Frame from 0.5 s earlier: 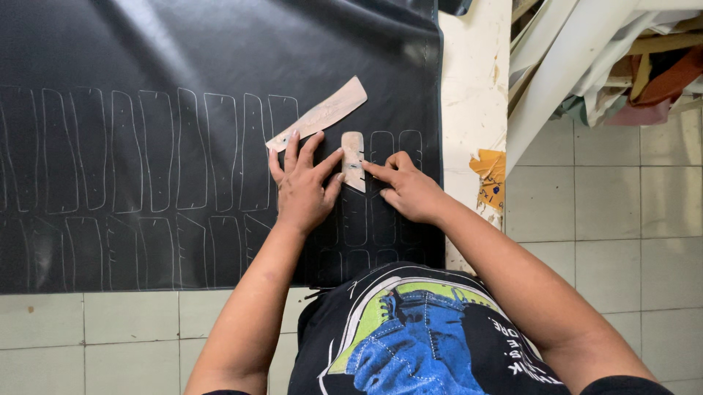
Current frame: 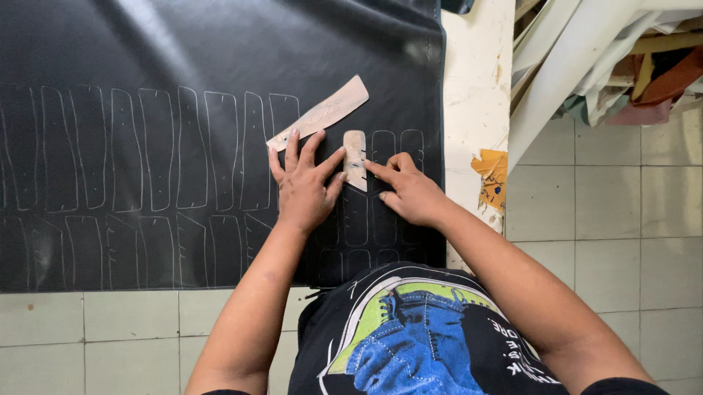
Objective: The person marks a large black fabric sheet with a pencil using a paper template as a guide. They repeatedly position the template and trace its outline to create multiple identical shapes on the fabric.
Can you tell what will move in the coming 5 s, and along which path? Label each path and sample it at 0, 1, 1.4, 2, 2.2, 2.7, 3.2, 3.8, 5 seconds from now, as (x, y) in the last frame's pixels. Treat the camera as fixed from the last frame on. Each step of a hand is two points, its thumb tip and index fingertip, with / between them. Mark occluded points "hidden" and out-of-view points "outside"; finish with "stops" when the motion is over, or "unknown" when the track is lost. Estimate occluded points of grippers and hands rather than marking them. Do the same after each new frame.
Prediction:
short pencil: hidden hidden hidden (348, 161) (348, 153) (349, 132) (370, 132) (376, 154) (377, 196)
left hand: (345, 177)/(344, 152) (343, 177)/(343, 152) (344, 181)/(351, 162) (377, 200)/(356, 175) (375, 202)/(361, 188) (372, 194)/(351, 164) (366, 195)/(358, 168) (348, 180)/(359, 171) (342, 179)/(355, 173)
right hand: (383, 199)/(367, 163) (381, 203)/(365, 165) (381, 203)/(367, 167) (343, 163)/(347, 166) (339, 168)/(341, 167) (343, 132)/(346, 133) (365, 134)/(366, 134) (374, 159)/(373, 155) (373, 200)/(372, 195)

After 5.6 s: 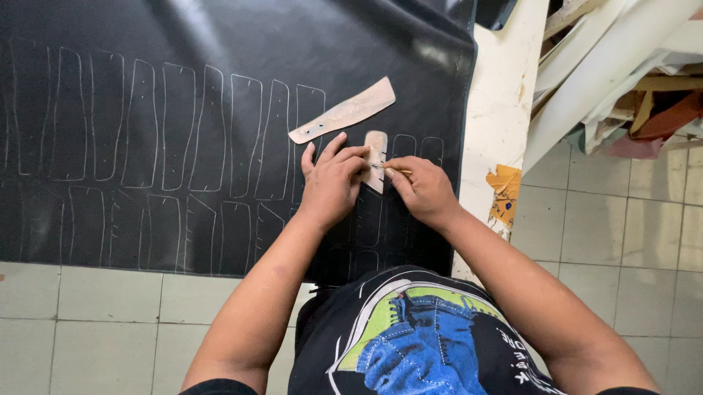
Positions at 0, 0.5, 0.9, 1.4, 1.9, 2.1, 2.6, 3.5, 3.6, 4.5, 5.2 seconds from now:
short notched paper template: (375, 160) (375, 161) (373, 160) (349, 154) stops
long tapered paper template: (345, 112) (345, 112) (345, 112) (325, 92) stops
short pencil: (400, 170) (400, 164) (406, 152) (375, 163) (374, 160) (374, 158) (373, 154) (387, 140) (387, 141) (384, 149) (384, 150)
left hand: (357, 179)/(366, 171) (359, 179)/(366, 175) (352, 180)/(365, 152) (329, 155)/(325, 128) (337, 165)/(339, 139) (338, 168)/(339, 142) (335, 161)/(329, 129) (350, 156)/(336, 111) (353, 156)/(339, 114) (348, 166)/(336, 121) (348, 167)/(334, 124)
right hand: (391, 174)/(387, 168) (393, 164)/(390, 164) (401, 161)/(386, 160) (370, 186)/(365, 150) (368, 189)/(362, 148) (370, 189)/(361, 149) (375, 174)/(370, 140) (391, 149)/(397, 119) (390, 150)/(397, 120) (376, 153)/(396, 118) (377, 152)/(396, 119)

